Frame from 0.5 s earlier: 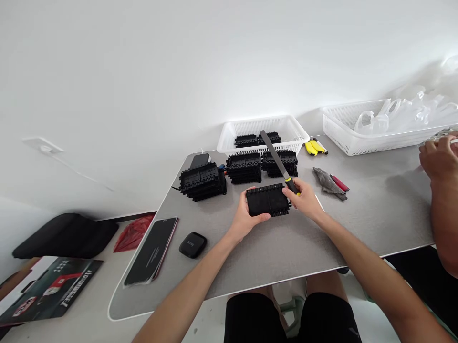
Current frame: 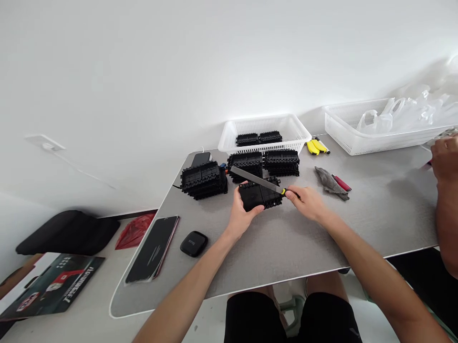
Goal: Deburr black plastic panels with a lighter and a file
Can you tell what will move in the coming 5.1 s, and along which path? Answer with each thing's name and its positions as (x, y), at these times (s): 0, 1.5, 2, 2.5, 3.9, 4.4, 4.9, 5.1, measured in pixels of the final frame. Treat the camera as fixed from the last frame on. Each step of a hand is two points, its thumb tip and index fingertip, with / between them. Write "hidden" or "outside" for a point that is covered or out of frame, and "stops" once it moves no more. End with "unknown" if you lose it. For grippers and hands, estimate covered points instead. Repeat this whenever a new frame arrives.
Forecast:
metal file with yellow and black handle: (270, 186) (277, 187) (281, 183) (276, 189) (286, 181) (284, 181) (281, 183) (289, 176)
right hand: (286, 193)/(290, 201) (291, 192)/(296, 200) (294, 189)/(300, 197) (293, 191)/(300, 199) (298, 187)/(305, 195) (298, 186)/(306, 195) (297, 187)/(307, 197) (300, 183)/(309, 195)

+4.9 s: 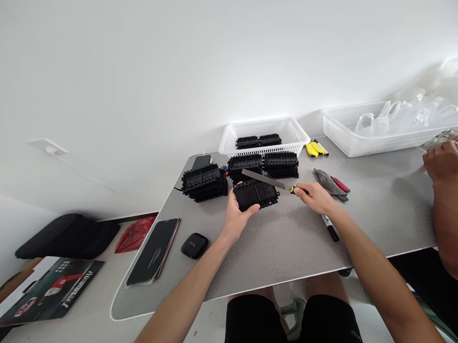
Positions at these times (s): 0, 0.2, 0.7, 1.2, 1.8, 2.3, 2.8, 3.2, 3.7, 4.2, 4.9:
black plastic panel: (255, 194) (256, 193) (256, 194) (256, 193) (256, 194) (255, 194) (255, 193) (260, 194) (273, 211) (278, 195) (263, 188)
metal file with yellow and black handle: (280, 185) (288, 177) (282, 179) (281, 183) (278, 186) (278, 186) (284, 176) (279, 169) (288, 171) (308, 161) (277, 194)
left hand: (259, 204)/(242, 184) (260, 203)/(242, 185) (260, 204)/(243, 184) (260, 204)/(242, 184) (260, 204)/(242, 184) (259, 203)/(245, 186) (259, 203)/(245, 187) (262, 204)/(247, 188) (262, 210)/(255, 219) (261, 202)/(268, 198) (254, 198)/(255, 196)
right hand: (296, 188)/(306, 198) (298, 184)/(307, 196) (295, 186)/(301, 198) (292, 187)/(297, 200) (291, 188)/(297, 201) (289, 191)/(299, 201) (294, 183)/(298, 196) (279, 199)/(287, 196) (284, 191)/(291, 194) (291, 184)/(300, 184) (288, 196)/(296, 205)

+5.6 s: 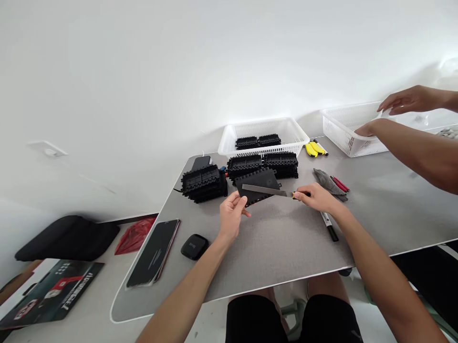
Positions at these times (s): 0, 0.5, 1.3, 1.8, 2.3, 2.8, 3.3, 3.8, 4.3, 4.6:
black plastic panel: (257, 187) (256, 186) (252, 186) (249, 185) (252, 195) (266, 197) (264, 202) (254, 197) stops
metal file with yellow and black handle: (282, 192) (284, 194) (291, 187) (297, 186) (301, 171) (282, 172) (275, 184) (281, 197) (284, 201) (288, 200)
left hand: (248, 196)/(249, 190) (248, 196)/(248, 191) (244, 196)/(243, 191) (242, 196)/(242, 191) (239, 199)/(239, 201) (254, 202)/(252, 201) (259, 203)/(254, 199) (251, 199)/(244, 198) stops
right hand: (293, 194)/(302, 203) (295, 194)/(303, 203) (303, 188)/(311, 198) (306, 189)/(316, 197) (314, 178)/(319, 192) (283, 201)/(288, 196) (287, 194)/(290, 201) (292, 196)/(300, 204) (296, 198)/(304, 206) (298, 198)/(306, 206)

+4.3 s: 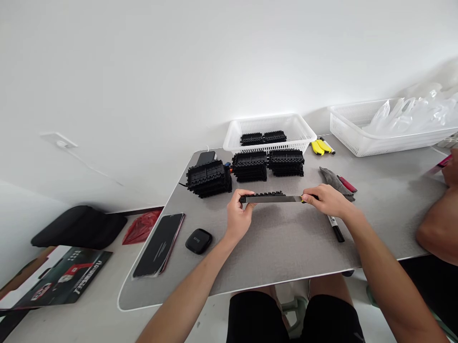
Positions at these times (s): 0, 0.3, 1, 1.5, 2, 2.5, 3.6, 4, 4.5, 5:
black plastic panel: (262, 195) (260, 195) (257, 195) (256, 193) (251, 191) (263, 187) (264, 194) stops
metal file with yellow and black handle: (289, 199) (294, 198) (297, 198) (296, 197) (300, 185) (287, 176) (284, 197) (287, 199) (290, 200) (293, 198)
left hand: (255, 199)/(252, 195) (255, 199)/(252, 195) (253, 197)/(249, 193) (252, 194)/(246, 191) (246, 190)/(237, 190) (256, 194)/(257, 191) (254, 198)/(252, 191) stops
right hand: (302, 196)/(309, 205) (304, 196)/(312, 205) (307, 195)/(319, 204) (310, 195)/(323, 203) (311, 187)/(322, 199) (283, 203)/(292, 198) (297, 195)/(305, 206) (298, 197)/(307, 207) (302, 197)/(315, 206) (304, 196)/(317, 205)

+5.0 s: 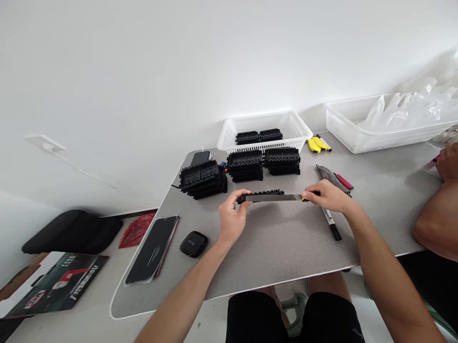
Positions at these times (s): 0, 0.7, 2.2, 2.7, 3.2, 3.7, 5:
black plastic panel: (260, 194) (252, 192) (259, 193) (260, 196) (261, 202) (262, 207) (263, 200)
metal file with yellow and black handle: (290, 197) (298, 192) (345, 172) (352, 179) (357, 183) (361, 188) (361, 188)
gray cloth: (330, 177) (330, 177) (330, 177) (330, 177) (330, 177) (328, 174) (279, 199)
left hand: (249, 199)/(250, 193) (244, 193)/(241, 189) (244, 198)/(247, 195) (243, 197)/(247, 197) (247, 199)/(247, 201) (250, 199)/(247, 201) (253, 194)/(260, 190)
right hand: (300, 194)/(314, 203) (309, 191)/(323, 200) (348, 184)/(350, 182) (352, 189)/(355, 188) (351, 183)/(352, 178) (329, 176)/(325, 168) (277, 190)/(275, 179)

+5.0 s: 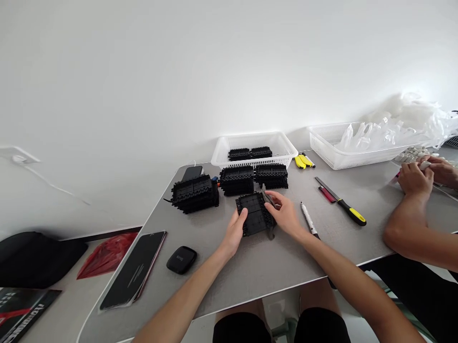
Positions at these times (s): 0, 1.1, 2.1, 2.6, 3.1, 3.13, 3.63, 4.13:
black plastic panel: (255, 213) hidden (243, 208) (240, 206) (242, 207) (242, 208) (246, 207) (243, 209)
gray cloth: (269, 210) (263, 215) (257, 223) (273, 232) (280, 226) (280, 226) (275, 229) (266, 227)
right hand: (268, 203)/(265, 193) (267, 217)/(254, 213) (262, 230)/(260, 232) (266, 217)/(256, 213) (272, 214)/(263, 214) (272, 214)/(263, 213) (268, 212)/(261, 206) (260, 218)/(251, 212)

